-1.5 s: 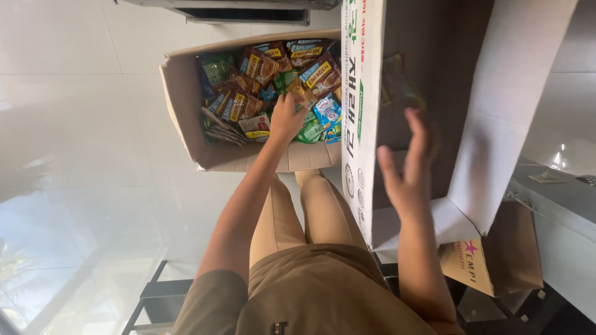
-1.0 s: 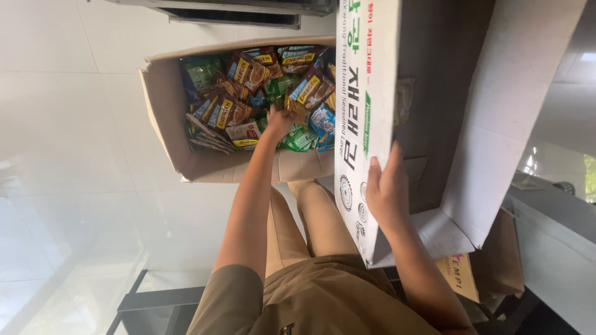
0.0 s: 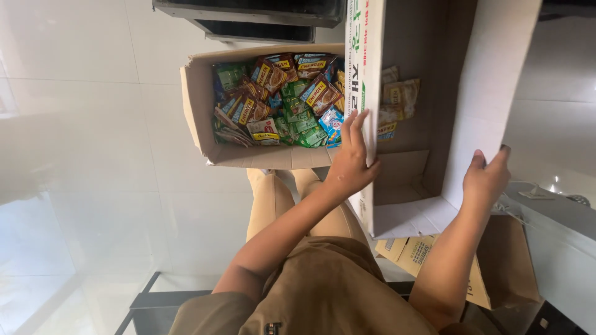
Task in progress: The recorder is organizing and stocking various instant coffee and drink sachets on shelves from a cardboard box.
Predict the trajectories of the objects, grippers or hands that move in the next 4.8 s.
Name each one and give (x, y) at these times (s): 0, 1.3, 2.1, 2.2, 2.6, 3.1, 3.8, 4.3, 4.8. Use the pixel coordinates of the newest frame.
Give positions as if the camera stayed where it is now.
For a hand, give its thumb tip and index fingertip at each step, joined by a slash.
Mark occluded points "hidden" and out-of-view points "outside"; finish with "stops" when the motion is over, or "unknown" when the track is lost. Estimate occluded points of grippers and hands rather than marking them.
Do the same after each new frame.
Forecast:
white cardboard box: (426, 112) (344, 141) (254, 169) (254, 169) (254, 169) (254, 169) (254, 169) (254, 169) (272, 197)
yellow Energen sachet: hidden (412, 98) (347, 71) (347, 74) (374, 117) (319, 239) (315, 135) stops
yellow Energen sachet: hidden (409, 112) (409, 112) (409, 112) (409, 112) (367, 87) (407, 145) (312, 212) (312, 226)
yellow Energen sachet: hidden hidden hidden hidden hidden hidden hidden (388, 188) (379, 114)
left hand: (383, 159)/(366, 115) (321, 182)/(322, 168) (362, 147)/(359, 132) (356, 138)/(352, 126) (356, 134)/(360, 112) (302, 242)/(291, 253) (372, 217)/(370, 211) (326, 204)/(314, 189) (340, 207)/(335, 185)
right hand: (476, 154)/(504, 149) (361, 170)/(366, 161) (343, 102)/(343, 87) (344, 102)/(344, 94) (393, 127)/(379, 122) (366, 107)/(367, 92) (433, 155)/(421, 152) (442, 112)/(432, 108) (377, 119)/(370, 117)

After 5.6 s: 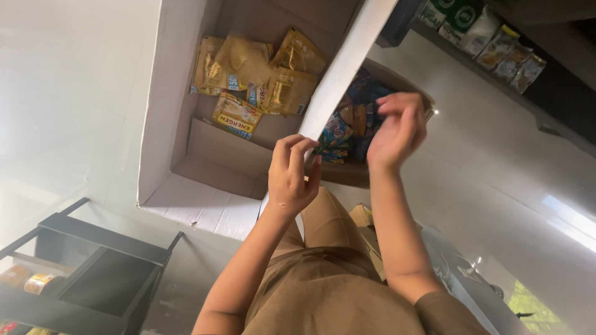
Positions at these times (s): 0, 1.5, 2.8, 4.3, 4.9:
white cardboard box: (250, 100) (262, 99) (265, 124) (425, 178) (521, 190)
left hand: (316, 158)/(313, 143) (318, 169)/(320, 158) (293, 226)/(293, 189) (374, 97)/(377, 86) (508, 69)/(500, 64)
right hand: (399, 117)/(376, 120) (363, 129)/(361, 122) (299, 174)/(300, 177) (369, 216)/(374, 211) (434, 211)/(440, 212)

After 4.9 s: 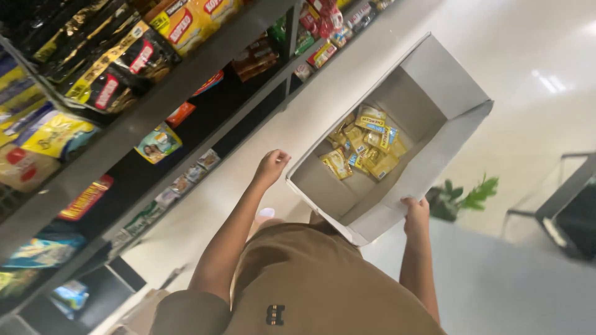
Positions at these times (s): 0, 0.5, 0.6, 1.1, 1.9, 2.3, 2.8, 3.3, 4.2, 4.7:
white cardboard box: (386, 141) (410, 71) (407, 70) (416, 69) (413, 72) (417, 75) (409, 85) (375, 98) (363, 90) (337, 88)
brown Great Taste coffee sachet strip: (255, 58) (255, 58) (255, 58) (279, 61) (272, 58) (271, 66) (270, 67) (253, 105) (321, 79) (377, 95)
left hand: (289, 157)/(286, 157) (280, 95)/(272, 101) (273, 83)/(264, 87) (266, 71)/(259, 79) (290, 74)/(275, 69) (264, 82)/(243, 97) (259, 90)/(242, 86) (232, 142)/(206, 132) (271, 138)/(233, 130) (309, 110)/(290, 97)
right hand: (404, 199)/(407, 189) (437, 120)/(437, 116) (435, 115)/(436, 110) (439, 113)/(440, 110) (436, 114)/(436, 110) (438, 116)/(439, 112) (430, 126)/(430, 123) (398, 140)/(398, 134) (384, 148)/(383, 139) (360, 124)/(360, 120)

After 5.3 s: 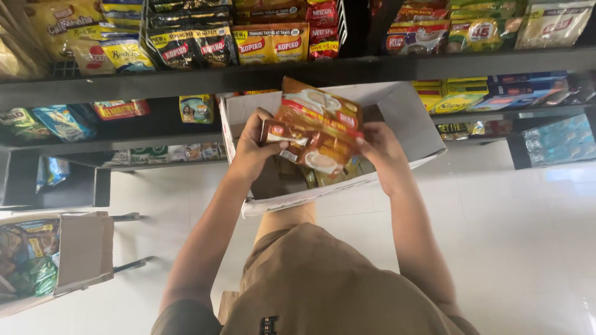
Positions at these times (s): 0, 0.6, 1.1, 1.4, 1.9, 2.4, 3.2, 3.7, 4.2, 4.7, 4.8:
brown Great Taste coffee sachet strip: (315, 128) (319, 127) (306, 121) (299, 127) (288, 124) (304, 101) (354, 69) (361, 102) (357, 108) (331, 120) (327, 132)
left hand: (286, 146)/(271, 127) (276, 117)/(282, 115) (273, 117)/(265, 118) (262, 108)/(253, 103) (240, 108)/(239, 110) (270, 111)/(265, 100) (302, 144)/(294, 126) (294, 141)/(306, 132) (300, 156)/(302, 142) (305, 148)/(296, 137) (309, 145)/(294, 136)
right hand: (362, 137)/(363, 131) (358, 107)/(359, 101) (341, 94)/(339, 83) (327, 100)/(326, 92) (309, 130)/(314, 92) (341, 80)/(341, 75) (438, 30)/(447, 7) (403, 55)/(393, 55) (388, 68)/(376, 64) (354, 98)/(342, 99) (342, 111)/(327, 113)

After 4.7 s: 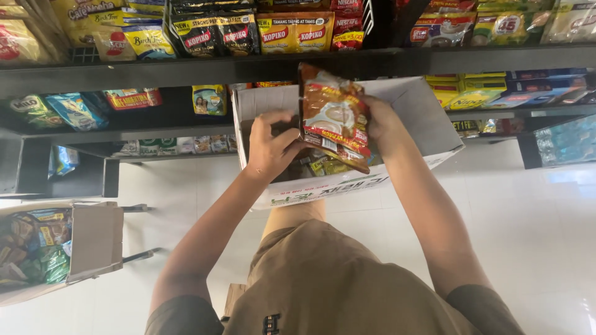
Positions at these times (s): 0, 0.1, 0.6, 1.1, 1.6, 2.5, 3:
brown Great Taste coffee sachet strip: (333, 116) (330, 129) (301, 125) (296, 103) (265, 95) (306, 113) (308, 121)
left hand: (306, 146)/(297, 136) (310, 144)/(295, 135) (266, 112)/(249, 113) (276, 123)/(276, 118) (238, 107)/(232, 100) (280, 129)/(271, 100) (270, 119)/(271, 104)
right hand: (358, 93)/(345, 93) (345, 107)/(330, 109) (330, 143)/(332, 103) (325, 110)/(335, 78) (336, 124)/(334, 118) (336, 65)/(341, 59) (351, 43)/(355, 51)

